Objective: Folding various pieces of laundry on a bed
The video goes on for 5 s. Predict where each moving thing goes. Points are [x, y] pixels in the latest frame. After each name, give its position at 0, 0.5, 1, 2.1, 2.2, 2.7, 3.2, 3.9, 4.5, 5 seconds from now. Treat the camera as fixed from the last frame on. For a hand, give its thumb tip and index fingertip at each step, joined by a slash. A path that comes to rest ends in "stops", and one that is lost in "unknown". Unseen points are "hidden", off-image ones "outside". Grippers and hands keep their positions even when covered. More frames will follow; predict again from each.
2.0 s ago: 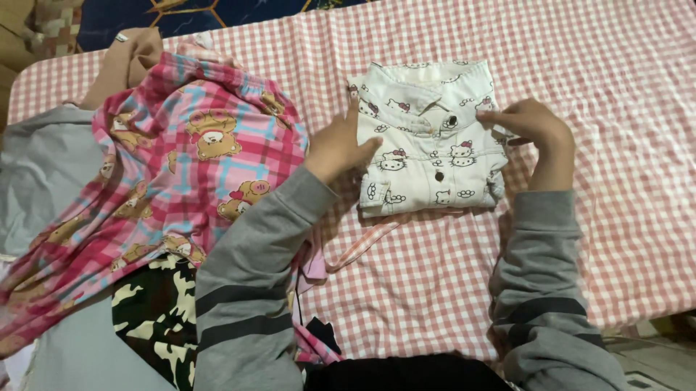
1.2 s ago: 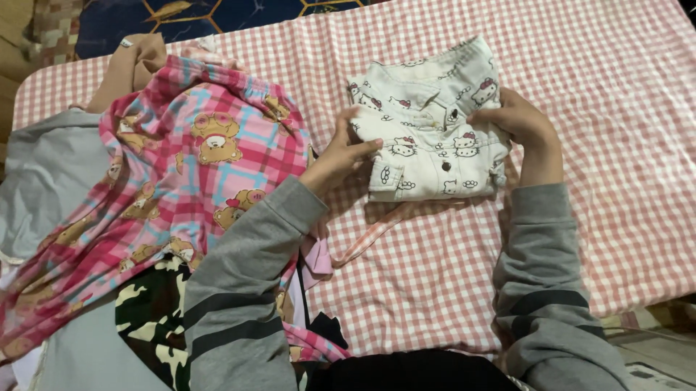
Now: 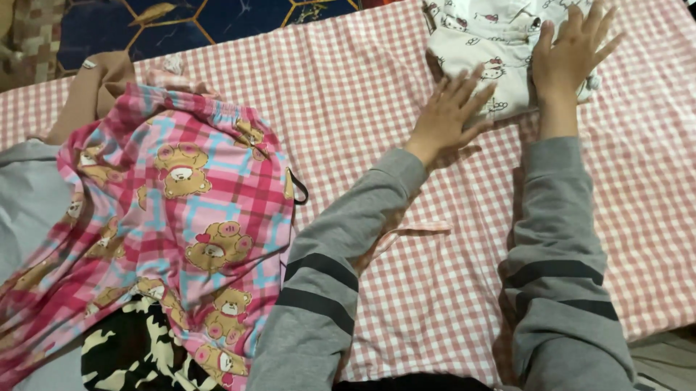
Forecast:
white Hello Kitty shirt: [509, 52] [507, 61] [433, 171] stops
pink plaid teddy bear pants: [158, 212] [158, 212] [158, 212] [305, 207] [306, 226] [261, 212] [288, 242] [298, 269] [307, 254] [296, 234]
left hand: [490, 119]/[493, 77] [450, 147]/[455, 104] [285, 215]/[278, 172] [248, 369]/[253, 364] [232, 355]/[237, 345] [45, 269]/[95, 265] [333, 182]/[331, 117] [422, 149]/[435, 113] [382, 226]/[388, 181] [300, 169]/[291, 159]
right hand: [546, 19]/[568, 5] [532, 35]/[547, 23] [297, 121]/[303, 89] unknown

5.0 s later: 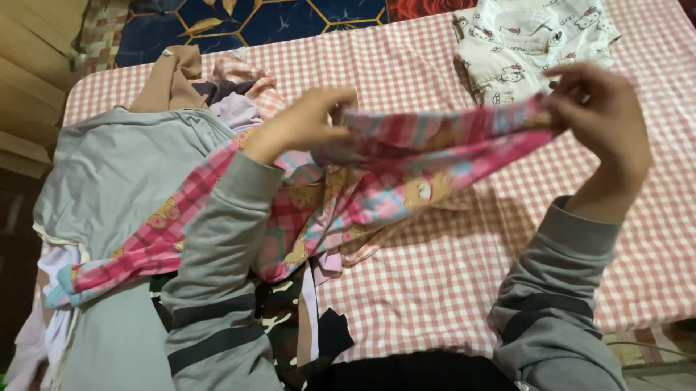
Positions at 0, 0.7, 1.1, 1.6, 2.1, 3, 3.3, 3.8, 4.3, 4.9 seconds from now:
pink plaid teddy bear pants: [348, 185] [349, 156] [364, 153] [285, 181] [277, 181] [266, 180] [321, 176] [274, 175] [285, 178] [341, 179]
left hand: [352, 132]/[346, 120] [321, 46]/[317, 30] [361, 65]/[367, 34] [437, 141]/[427, 102] [390, 132]/[403, 128] [397, 138]/[404, 123] [331, 103]/[330, 104] [387, 142]/[404, 123] [403, 133]/[407, 127] [422, 154]/[429, 147]
right hand: [559, 98]/[548, 79] [531, 112]/[528, 76] [543, 48]/[564, 27] [438, 116]/[440, 104] [419, 142]/[435, 119] [401, 155]/[406, 128] [398, 158]/[406, 124] [438, 137]/[461, 75] [459, 96]/[460, 79] [544, 37]/[548, 31]

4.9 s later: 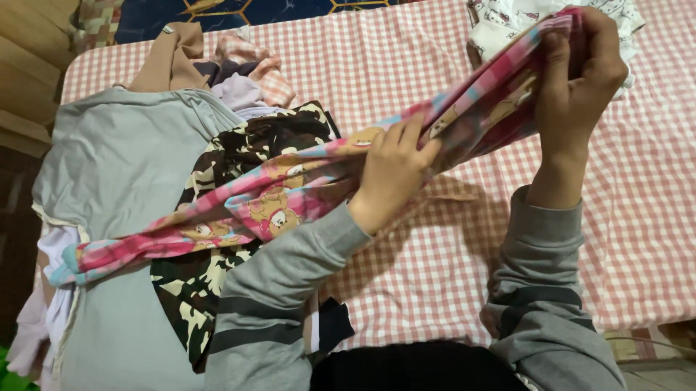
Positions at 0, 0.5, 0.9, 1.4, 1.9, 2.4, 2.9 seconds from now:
pink plaid teddy bear pants: [343, 168] [402, 141] [387, 157] [369, 109] [381, 118] [393, 131] [390, 102]
left hand: [426, 146]/[434, 139] [381, 124]/[388, 142] [370, 165]/[360, 166] [289, 122]/[281, 115] [274, 126]/[283, 134] [285, 151]/[277, 146] [207, 143]/[227, 104]
right hand: [559, 25]/[564, 19] [607, 10]/[605, 10] [635, 5]/[630, 17] [644, 6]/outside [685, 9]/outside outside/[695, 46] outside

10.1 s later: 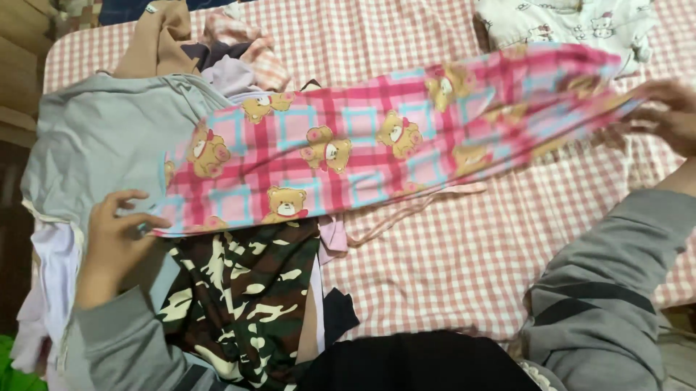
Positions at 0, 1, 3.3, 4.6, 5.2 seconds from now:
pink plaid teddy bear pants: [386, 141] [403, 186] stops
left hand: [154, 233]/[162, 223] [165, 252]/[164, 233] [393, 234]/[405, 218] [168, 202]/[142, 177] [364, 208]/[352, 164]

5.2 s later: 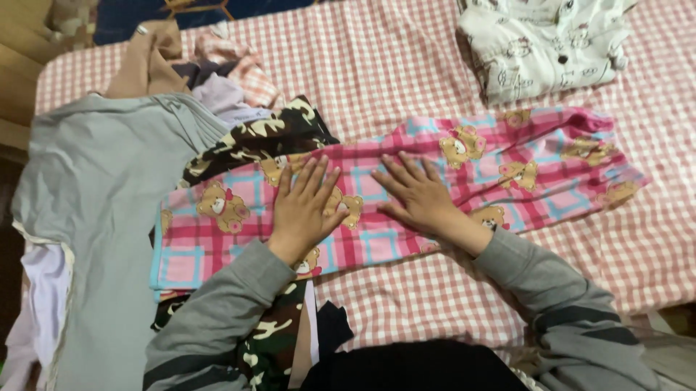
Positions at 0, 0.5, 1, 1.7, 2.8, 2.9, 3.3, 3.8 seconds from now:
pink plaid teddy bear pants: [391, 198] [391, 198] [391, 198] [380, 193] [364, 185] [369, 186] [413, 183] [451, 168]
left hand: [351, 211]/[338, 167] [347, 211]/[328, 166] [285, 222]/[280, 155] [218, 212]/[197, 198] [143, 213]/[134, 204] [133, 214]/[120, 191] [303, 200]/[328, 182] [321, 174]/[333, 141]
right hand: [374, 208]/[370, 172] [424, 149]/[429, 115] [461, 139]/[455, 110] [557, 136]/[561, 131] [535, 112]/[544, 88] [500, 124]/[502, 100] [434, 161]/[425, 134] [389, 196]/[385, 176]

